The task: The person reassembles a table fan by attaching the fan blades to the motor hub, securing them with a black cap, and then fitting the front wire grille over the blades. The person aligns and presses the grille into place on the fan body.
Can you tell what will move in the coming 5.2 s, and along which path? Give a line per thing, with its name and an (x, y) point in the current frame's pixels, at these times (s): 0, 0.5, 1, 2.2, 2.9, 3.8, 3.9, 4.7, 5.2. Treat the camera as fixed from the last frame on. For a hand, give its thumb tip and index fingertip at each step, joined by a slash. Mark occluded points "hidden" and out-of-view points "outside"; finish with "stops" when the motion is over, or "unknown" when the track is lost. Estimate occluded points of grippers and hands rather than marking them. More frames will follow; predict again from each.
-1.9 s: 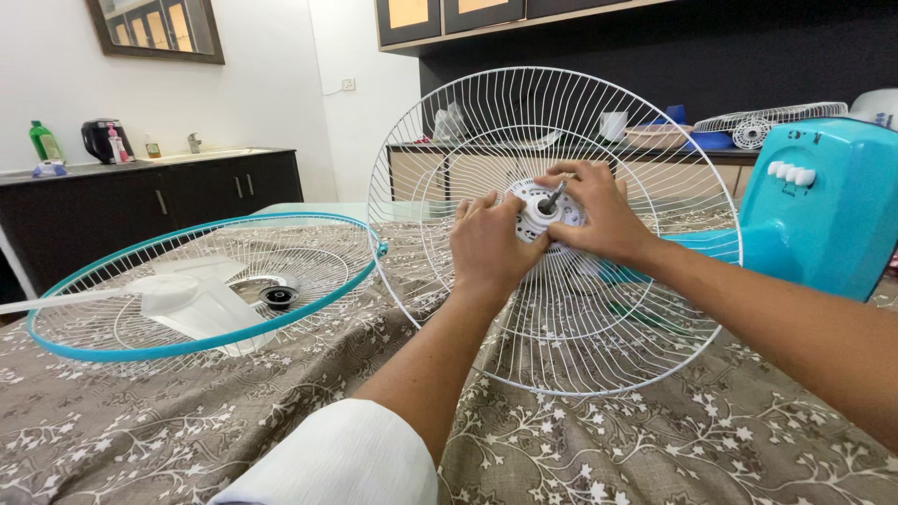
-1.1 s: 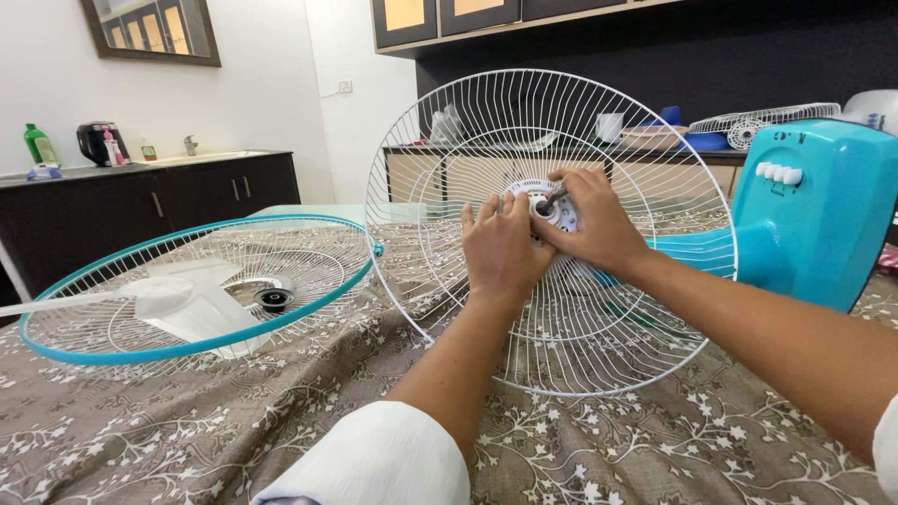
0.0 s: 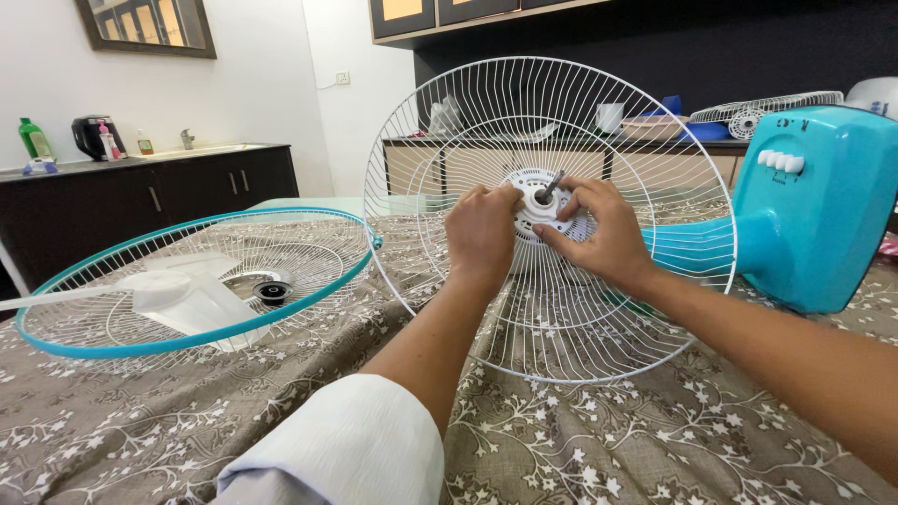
left hand: (517, 202)/(516, 202) (570, 235)/(518, 207) (551, 227)/(520, 210) (555, 236)/(518, 211) (568, 215)/(517, 184) (528, 223)/(525, 179) (508, 234)/(521, 182) (514, 237)/(499, 194) (376, 235)/(340, 207)
right hand: (538, 239)/(564, 223) (566, 254)/(546, 190) (557, 257)/(562, 202) (560, 258)/(542, 179) (570, 255)/(549, 183) (552, 249)/(561, 200) (552, 246)/(562, 203) (548, 255)/(557, 209) (757, 211)/(759, 150)

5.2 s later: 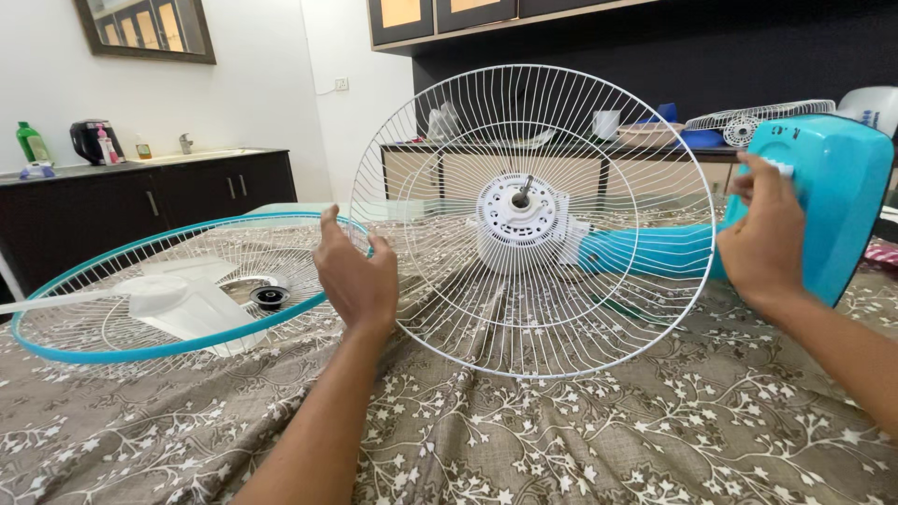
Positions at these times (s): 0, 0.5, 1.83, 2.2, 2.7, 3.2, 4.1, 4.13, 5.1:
translucent white three-blade propeller: (159, 293) (159, 293) (159, 293) (159, 293) (159, 293) (159, 293) (167, 285) (169, 282) (458, 152)
left hand: (371, 243)/(335, 216) (363, 234)/(389, 228) (363, 240)/(388, 234) (366, 242)/(390, 237) (360, 225)/(382, 236) (249, 254)/(221, 244) (198, 294)/(187, 298) (201, 288)/(194, 291) (427, 221)/(416, 168)
right hand: (742, 217)/(742, 158) (664, 275)/(698, 219) (683, 244)/(689, 203) (690, 259)/(674, 207) (704, 153)/(707, 118) (530, 281)/(517, 258) (520, 304)/(517, 275) (520, 304)/(517, 275) (643, 187)/(661, 159)

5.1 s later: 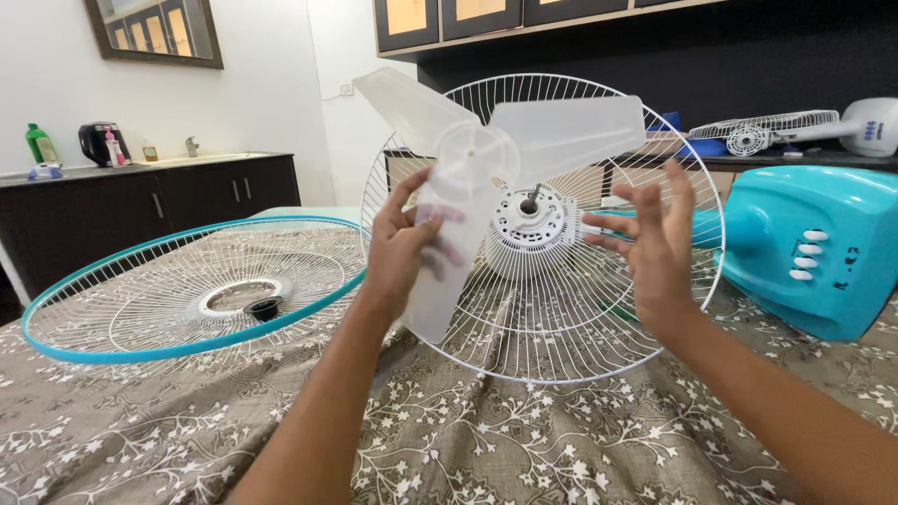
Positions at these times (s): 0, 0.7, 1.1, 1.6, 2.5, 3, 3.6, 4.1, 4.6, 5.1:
translucent white three-blade propeller: (470, 153) (538, 190) (576, 147) (547, 149) (538, 163) (538, 175) (543, 179) (538, 173) (534, 182) (534, 184)
left hand: (435, 221)/(425, 169) (477, 234)/(499, 180) (479, 224)/(444, 180) (455, 233)/(402, 190) (465, 243)/(427, 215) (467, 259)/(431, 230) (470, 267)/(436, 235) (464, 258)/(433, 227) (453, 243)/(438, 218) (450, 239)/(432, 217)
right hand: (652, 191)/(670, 164) (597, 265)/(644, 184) (611, 230)/(687, 182) (583, 241)/(656, 191) (583, 249)/(649, 193) (585, 258)/(651, 199) (589, 258)/(650, 198) (585, 262)/(644, 184) (579, 276)/(635, 208) (567, 280)/(624, 219)

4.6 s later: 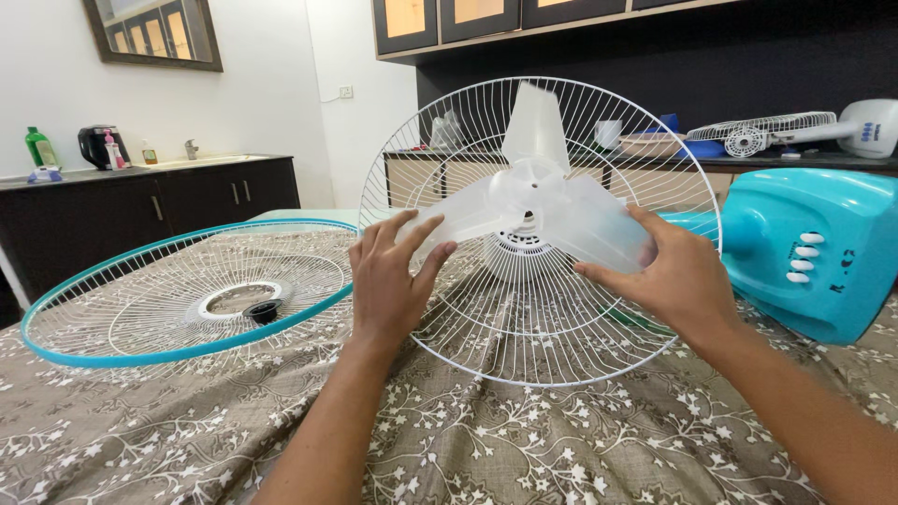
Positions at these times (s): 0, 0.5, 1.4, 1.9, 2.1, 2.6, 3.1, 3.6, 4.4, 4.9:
black round blade cap: (264, 311) (264, 311) (264, 311) (264, 311) (264, 311) (264, 311) (270, 283) (274, 265) (530, 193) (530, 186)
left hand: (453, 246)/(438, 221) (450, 243)/(432, 220) (449, 234)/(425, 216) (446, 234)/(429, 222) (446, 232)/(416, 209) (383, 215)/(366, 208) (284, 277)/(283, 277) (278, 278)/(275, 277) (549, 192)/(525, 184) (535, 188)/(526, 175)
right hand: (579, 279)/(635, 212) (567, 284)/(623, 222) (600, 233)/(648, 183) (611, 234)/(644, 189) (632, 217)/(646, 221) (640, 213)/(649, 223) (617, 226)/(625, 228) (614, 228)/(623, 230) (616, 232)/(626, 223) (600, 241)/(603, 229)

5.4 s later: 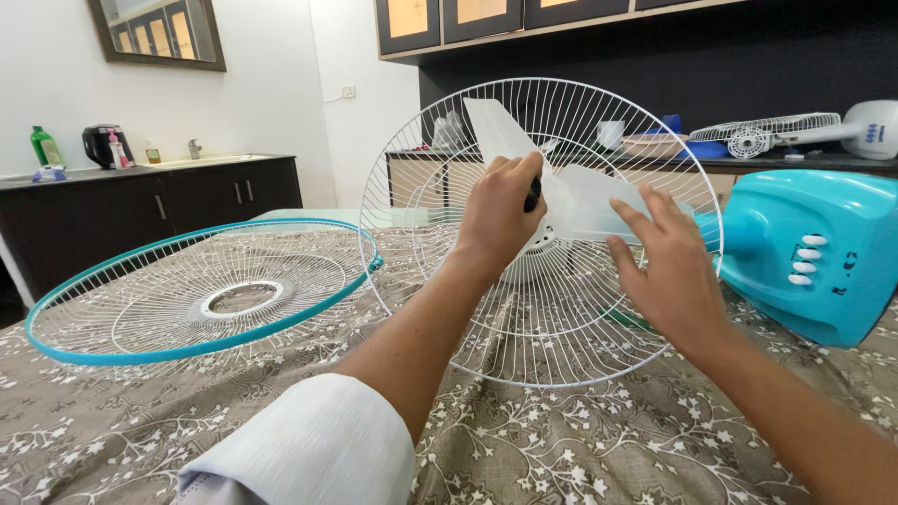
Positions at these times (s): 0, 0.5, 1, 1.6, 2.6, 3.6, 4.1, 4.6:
black round blade cap: (532, 194) (538, 194) (589, 233) (551, 193) (534, 193) stops
left hand: (540, 194)/(531, 182) (564, 192)/(537, 185) (591, 225)/(578, 219) (463, 250)/(443, 244) (459, 267)/(445, 267) stops
right hand: (608, 241)/(613, 199) (605, 243)/(610, 199) (582, 256)/(588, 209) (545, 198)/(559, 174) (532, 207)/(534, 171) (529, 218)/(550, 190) (524, 218)/(550, 175) (518, 214)/(545, 183)

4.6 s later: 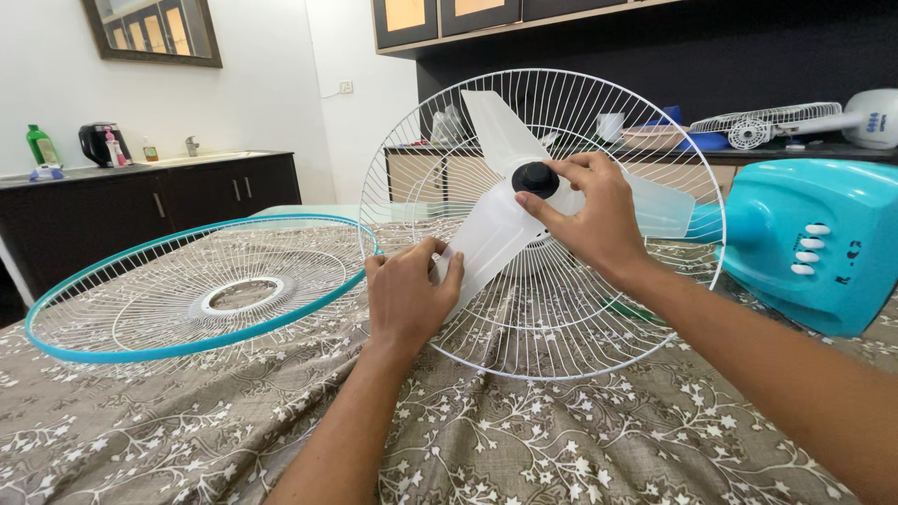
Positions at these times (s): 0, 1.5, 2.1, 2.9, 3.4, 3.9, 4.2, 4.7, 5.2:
right hand: (518, 205)/(545, 173) (525, 186)/(533, 169) (524, 184)/(535, 157) (530, 184)/(540, 157) (543, 198)/(531, 172) (520, 197)/(549, 148) (524, 190)/(540, 169) (541, 173)/(520, 166) (538, 196)/(531, 176)

